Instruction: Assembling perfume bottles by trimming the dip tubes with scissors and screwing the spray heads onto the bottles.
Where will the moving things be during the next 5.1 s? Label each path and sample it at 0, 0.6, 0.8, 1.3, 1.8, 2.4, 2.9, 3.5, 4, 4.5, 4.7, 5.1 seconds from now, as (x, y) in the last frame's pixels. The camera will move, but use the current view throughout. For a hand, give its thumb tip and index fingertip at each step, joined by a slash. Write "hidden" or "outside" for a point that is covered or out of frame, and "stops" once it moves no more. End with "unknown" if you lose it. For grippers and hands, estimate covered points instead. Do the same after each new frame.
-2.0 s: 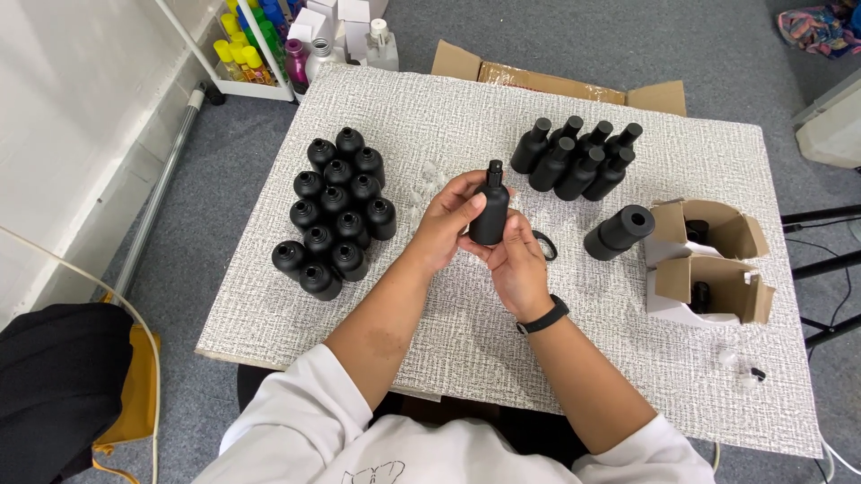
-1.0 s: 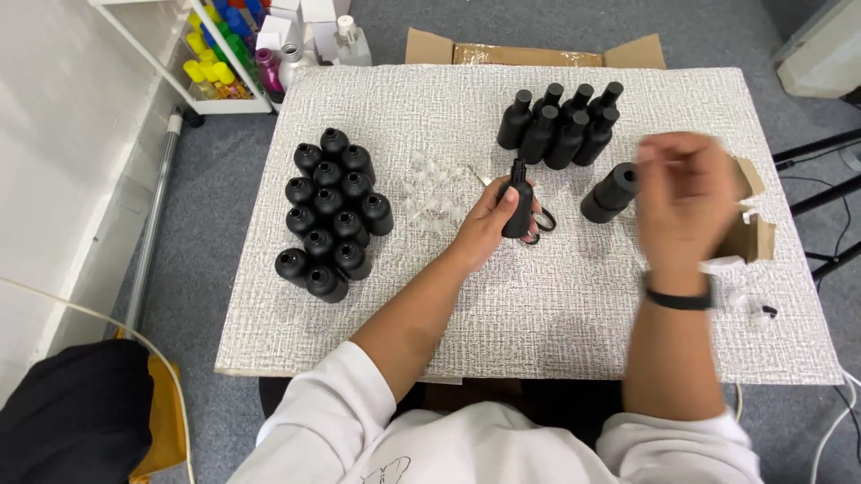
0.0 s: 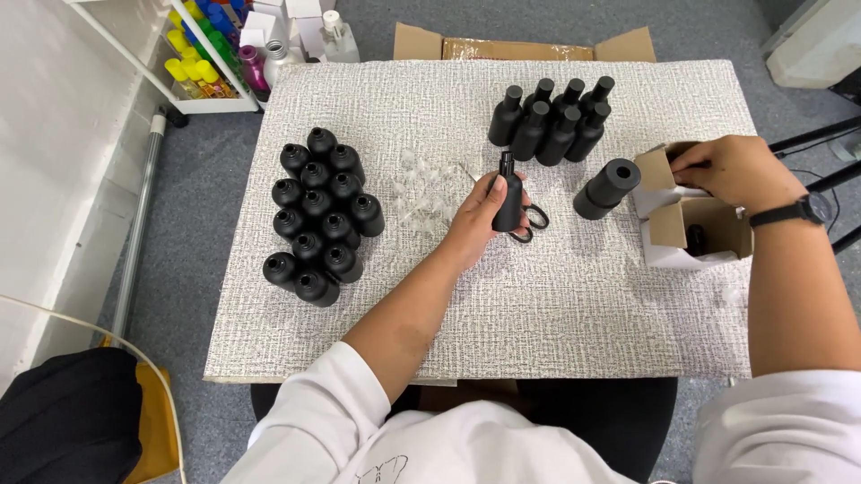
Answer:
matte black perfume bottle: (507, 200) (487, 196) (463, 186) (470, 172) (451, 161) (453, 158) (458, 177) (454, 182) (464, 191) (474, 192) (477, 192) (486, 194)
black bottle cap: hidden (646, 133) (532, 122) (518, 146) (513, 148) (503, 150) (505, 159) (502, 169) (505, 187) (512, 190) stops
left hand: (502, 181)/(523, 178) (479, 168)/(510, 174) (448, 159)/(486, 162) (471, 181)/(471, 155) (464, 171)/(448, 143) (472, 178)/(446, 142) (480, 198)/(468, 153) (471, 192)/(470, 171) (468, 170)/(474, 182) (466, 173)/(467, 176) (486, 181)/(480, 173) (505, 195)/(492, 177)
right hand: (684, 172)/(671, 174) (660, 143)/(653, 113) (545, 133)/(527, 131) (532, 153)/(528, 136) (515, 158)/(525, 131) (508, 160)/(512, 141) (514, 163)/(517, 144) (506, 168)/(506, 156) (516, 168)/(517, 185) (530, 162)/(521, 200) (523, 162)/(517, 195) (516, 171)/(514, 196)

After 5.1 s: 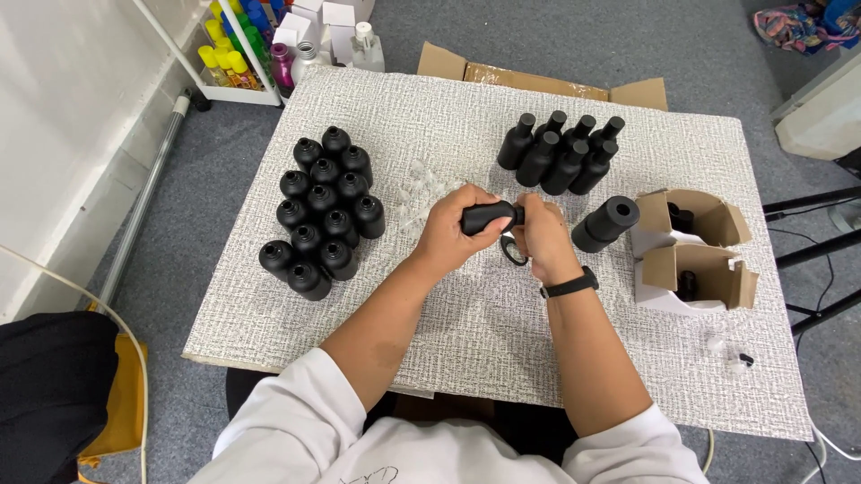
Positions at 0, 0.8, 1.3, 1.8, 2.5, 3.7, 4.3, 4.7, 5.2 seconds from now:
matte black perfume bottle: (488, 216) (485, 229) (484, 224) (493, 223) (479, 192) (487, 183) stops
black bottle cap: (519, 215) (517, 223) hidden hidden (483, 149) (498, 143) (492, 140) stops
left hand: (507, 219)/(496, 201) (498, 246)/(494, 237) (496, 238)/(482, 227) (509, 240)/(492, 217) (461, 185)/(485, 205) (480, 187)/(472, 173) (468, 181)/(468, 171) stops
right hand: (521, 199)/(515, 223) (537, 189)/(532, 229) (527, 187)/(523, 223) (536, 188)/(526, 221) (504, 195)/(493, 179) (496, 196)/(497, 174) (499, 194)/(503, 164) (480, 201)/(507, 163) (479, 202)/(501, 163)

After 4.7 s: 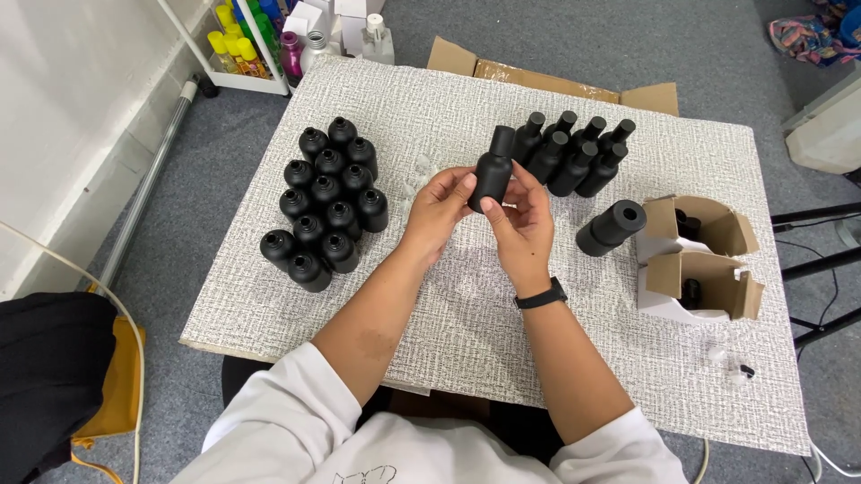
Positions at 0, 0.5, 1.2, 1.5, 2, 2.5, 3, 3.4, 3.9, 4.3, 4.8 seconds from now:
black bottle cap: (503, 140) (500, 136) (493, 134) (486, 134) (491, 133) (502, 135) (502, 138) (502, 136) (503, 136) (503, 137) (511, 143)
left hand: (472, 175)/(478, 169) (475, 177)/(478, 168) (476, 176)/(477, 164) (483, 179)/(476, 161) (478, 181)/(475, 164) (476, 178)/(478, 164) (481, 182)/(481, 167) (479, 181)/(478, 162) (478, 177)/(477, 162) (483, 183)/(478, 165) (489, 188)/(481, 164)

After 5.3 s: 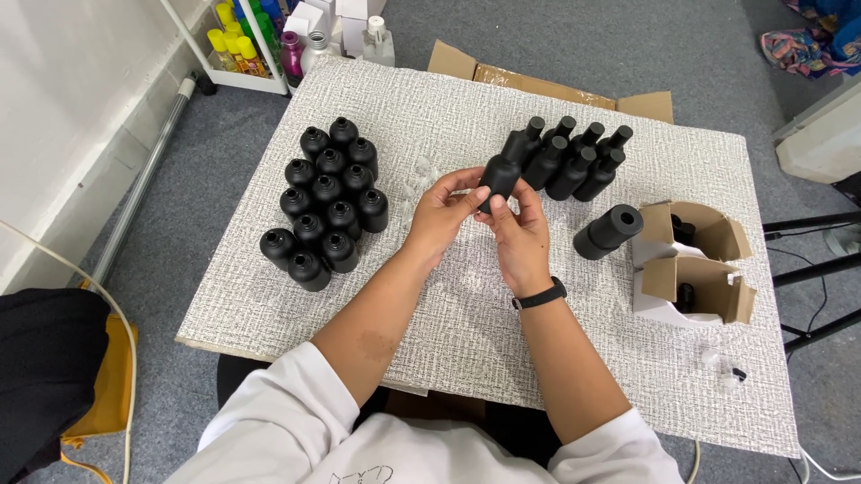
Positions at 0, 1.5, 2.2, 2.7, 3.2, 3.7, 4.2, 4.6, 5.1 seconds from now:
matte black perfume bottle: (499, 180) (491, 187) (476, 177) (464, 178) (466, 175) (507, 174) (517, 166) stops
black bottle cap: (517, 144) (453, 169) (458, 143) (459, 139) (458, 138) (517, 153) (527, 144) stops
left hand: (487, 189)/(481, 169) (484, 186)/(476, 184) (456, 171)/(460, 174) (460, 167)/(463, 172) (480, 176)/(457, 150) (510, 185)/(507, 152) (516, 179)/(515, 146) (497, 180)/(497, 150) (452, 202)/(453, 200)
right hand: (496, 195)/(503, 172) (484, 203)/(514, 173) (474, 209)/(500, 180) (474, 207)/(478, 186) (471, 279)/(468, 271) (471, 275)/(468, 266) (473, 275)/(468, 265) (474, 277)/(466, 267) (478, 269)/(475, 267)

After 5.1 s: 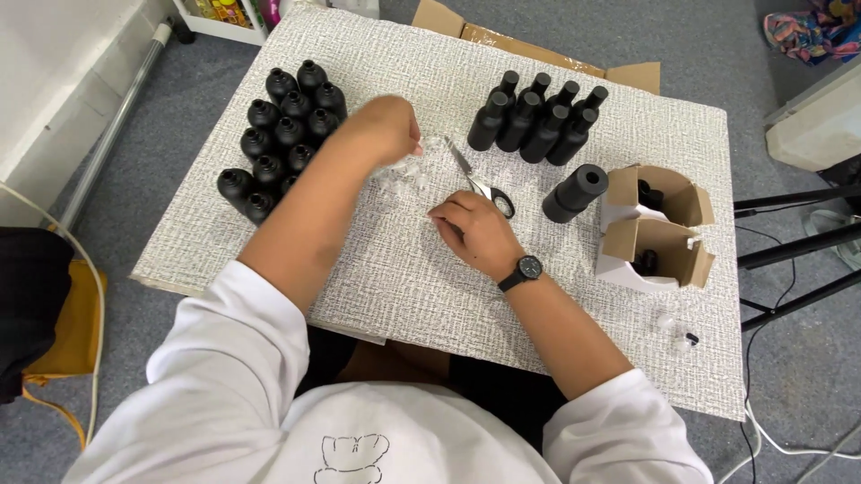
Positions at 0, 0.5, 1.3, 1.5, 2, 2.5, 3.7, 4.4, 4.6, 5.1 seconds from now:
black-handled scissors: (480, 187) (480, 187) (480, 187) (480, 187) (480, 187) (474, 183) (478, 141) (465, 146) (452, 149) (450, 153)
clear spray pump with dip tube: hidden hidden (424, 140) (426, 137) (413, 119) (417, 123) (427, 121) (440, 129) stops
left hand: (412, 151)/(414, 149) (412, 165)/(410, 162) (423, 142)/(422, 140) (425, 141)/(424, 139) (414, 113)/(416, 118) (417, 115)/(420, 122) (426, 114)/(432, 118) (439, 130)/(443, 123) (438, 127)/(443, 121) (441, 130)/(442, 116)
right hand: (434, 220)/(431, 217) (415, 193)/(431, 179) (412, 193)/(429, 183) (413, 193)/(428, 182) (443, 182)/(448, 172) (487, 208)/(500, 209) (444, 163)/(447, 150) (438, 169)/(443, 152) (429, 173)/(438, 164) (420, 177)/(427, 175)

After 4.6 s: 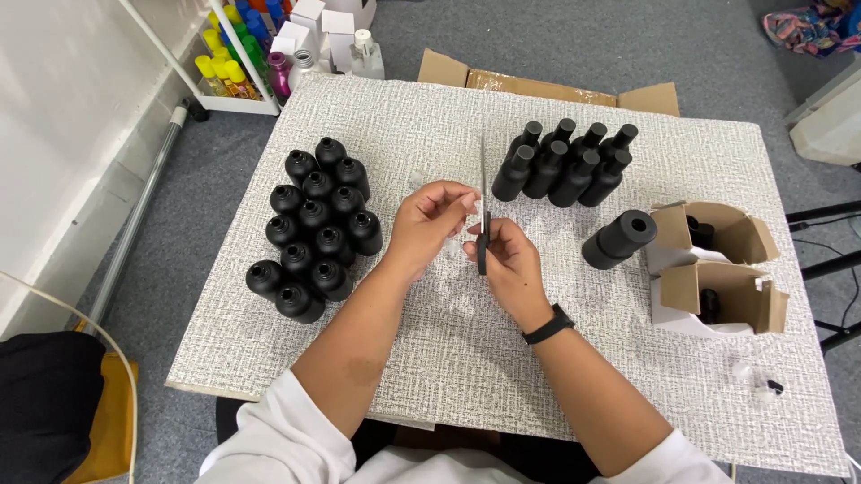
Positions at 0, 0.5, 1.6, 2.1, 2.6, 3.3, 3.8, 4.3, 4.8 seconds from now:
black-handled scissors: (484, 215) (484, 233) (479, 237) (463, 241) (465, 242) (464, 244) (459, 248) (458, 251) (466, 254)
right hand: (464, 244)/(471, 232) (456, 251)/(461, 245) (460, 251)/(470, 259) (453, 251)/(472, 262) (454, 252)/(472, 260) (457, 250)/(473, 262) (454, 249)/(470, 266) (455, 248)/(471, 272) (460, 249)/(476, 275)

